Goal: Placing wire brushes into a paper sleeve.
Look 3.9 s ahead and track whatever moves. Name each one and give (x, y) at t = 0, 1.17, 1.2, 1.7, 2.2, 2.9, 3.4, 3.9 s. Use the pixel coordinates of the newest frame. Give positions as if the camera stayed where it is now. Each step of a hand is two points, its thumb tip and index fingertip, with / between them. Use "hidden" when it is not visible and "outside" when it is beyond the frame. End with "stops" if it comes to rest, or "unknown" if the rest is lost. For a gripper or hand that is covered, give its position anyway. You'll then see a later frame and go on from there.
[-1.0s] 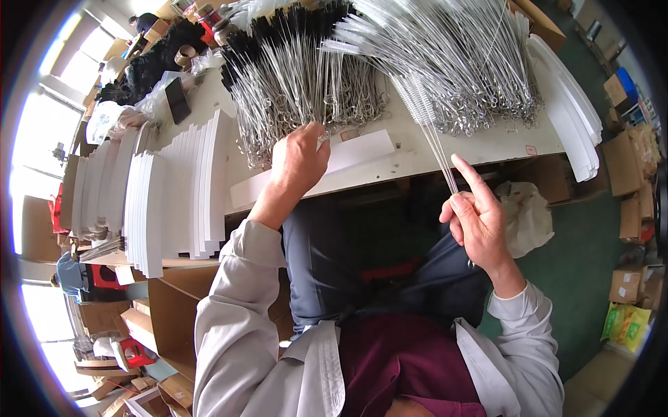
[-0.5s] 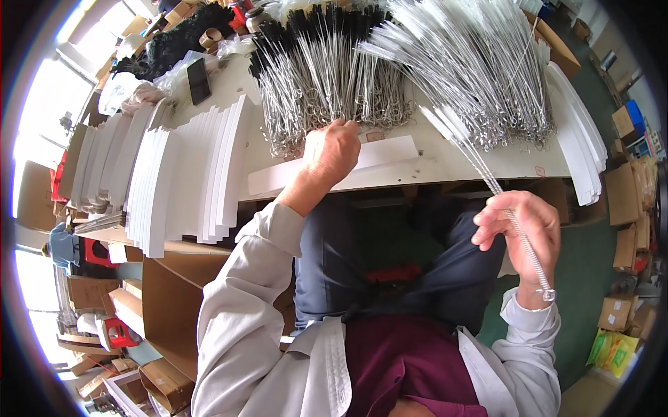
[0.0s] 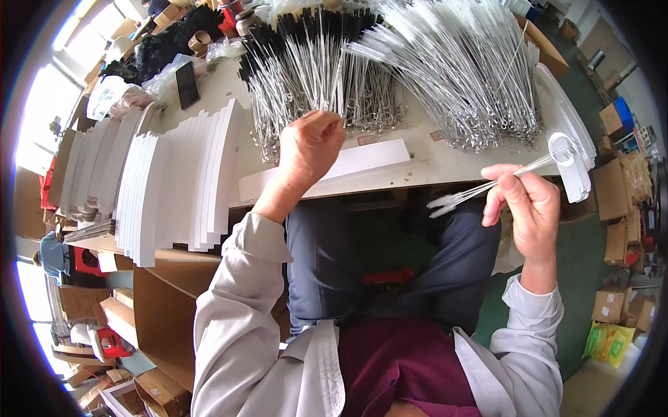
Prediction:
bunch of white-bristled wire brushes: (494, 183) (344, 115) (343, 114) (350, 117) (363, 135) (385, 187) (431, 181) (420, 254)
bunch of black-bristled wire brushes: hidden hidden hidden (293, 68) (278, 188) (364, 182) (345, 167) (425, 248)
left hand: (338, 125)/(338, 122) (305, 73)/(308, 72) (312, 79)/(315, 78) (200, 100)/(217, 88) (184, 76)/(217, 64) (287, 100)/(304, 107) (258, 95)/(286, 105) (435, 302)/(432, 290)
right hand: (508, 173)/(488, 175) (336, 58)/(330, 78) (336, 59)/(329, 77) (349, 64)/(342, 79) (338, 80)/(337, 114) (369, 153)/(358, 182) (421, 147)/(413, 171) (417, 198)/(394, 216)

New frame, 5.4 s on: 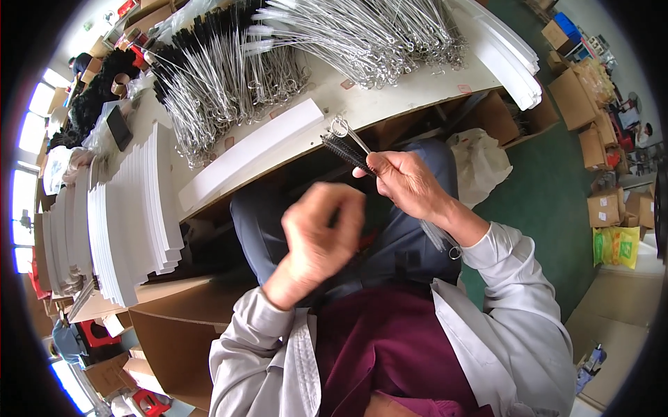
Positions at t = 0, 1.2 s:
bunch of white-bristled wire brushes: (399, 186) (382, 201)
bunch of black-bristled wire brushes: (388, 185) (367, 199)
left hand: (360, 206)/(358, 195) (329, 171)/(324, 164)
right hand: (369, 155)/(362, 179) (361, 192)/(358, 207)

